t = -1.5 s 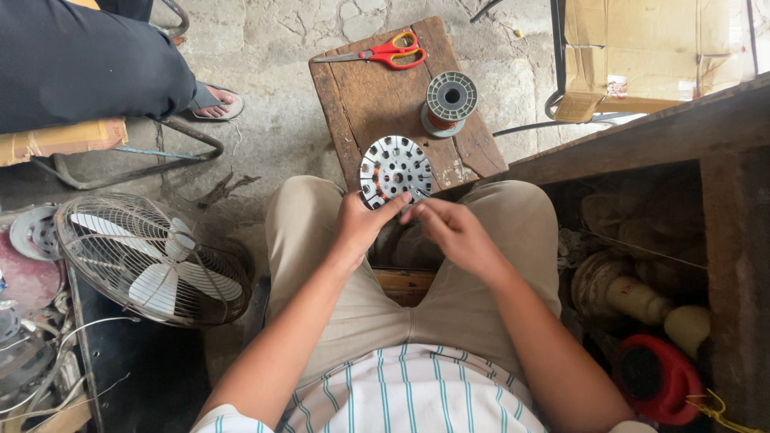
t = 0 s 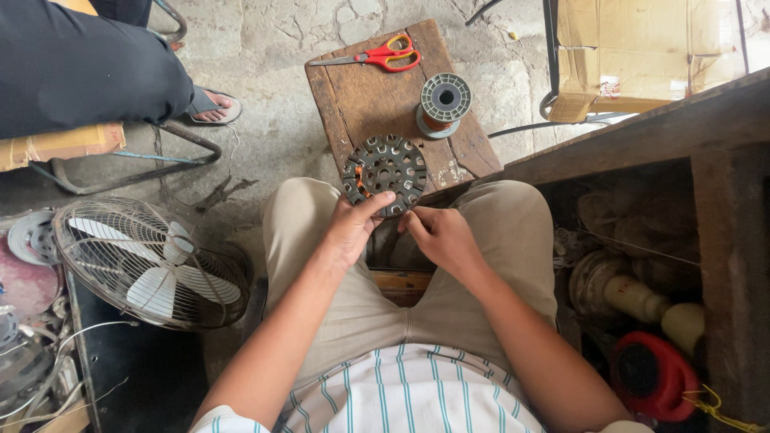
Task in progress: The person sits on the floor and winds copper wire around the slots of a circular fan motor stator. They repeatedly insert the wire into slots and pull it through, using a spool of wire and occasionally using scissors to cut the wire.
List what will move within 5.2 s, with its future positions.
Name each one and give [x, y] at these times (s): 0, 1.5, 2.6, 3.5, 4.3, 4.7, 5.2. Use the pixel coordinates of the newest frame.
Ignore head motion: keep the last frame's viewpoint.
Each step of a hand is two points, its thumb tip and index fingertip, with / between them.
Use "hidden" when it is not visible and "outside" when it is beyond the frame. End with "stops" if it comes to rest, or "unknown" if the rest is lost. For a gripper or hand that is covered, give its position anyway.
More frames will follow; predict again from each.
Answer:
right hand: [408, 217]/[406, 228] [427, 195]/[413, 211] [386, 237]/[386, 243] [399, 233]/[391, 233] [430, 198]/[417, 218] [411, 221]/[410, 230] [403, 220]/[401, 231]

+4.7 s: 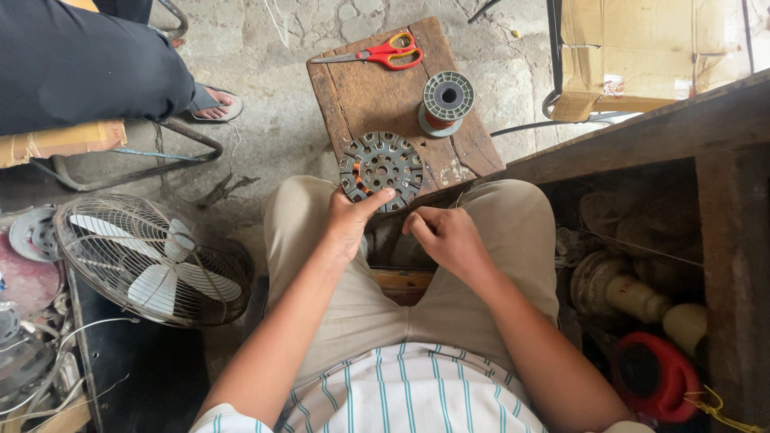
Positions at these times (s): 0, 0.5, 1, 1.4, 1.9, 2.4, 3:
round slotted metal fan stator: [381, 172] [395, 180] [391, 174] [394, 174] [393, 173] [383, 169] [388, 176]
left hand: [390, 195]/[383, 177] [397, 202]/[394, 190] [398, 196]/[395, 185] [397, 191]/[398, 184] [398, 198]/[394, 177] [391, 196]/[384, 175] [395, 202]/[391, 182]
right hand: [412, 219]/[410, 229] [404, 218]/[401, 229] [397, 236]/[390, 233] [410, 218]/[402, 226] [439, 187]/[425, 203] [417, 220]/[410, 227] [415, 220]/[408, 228]

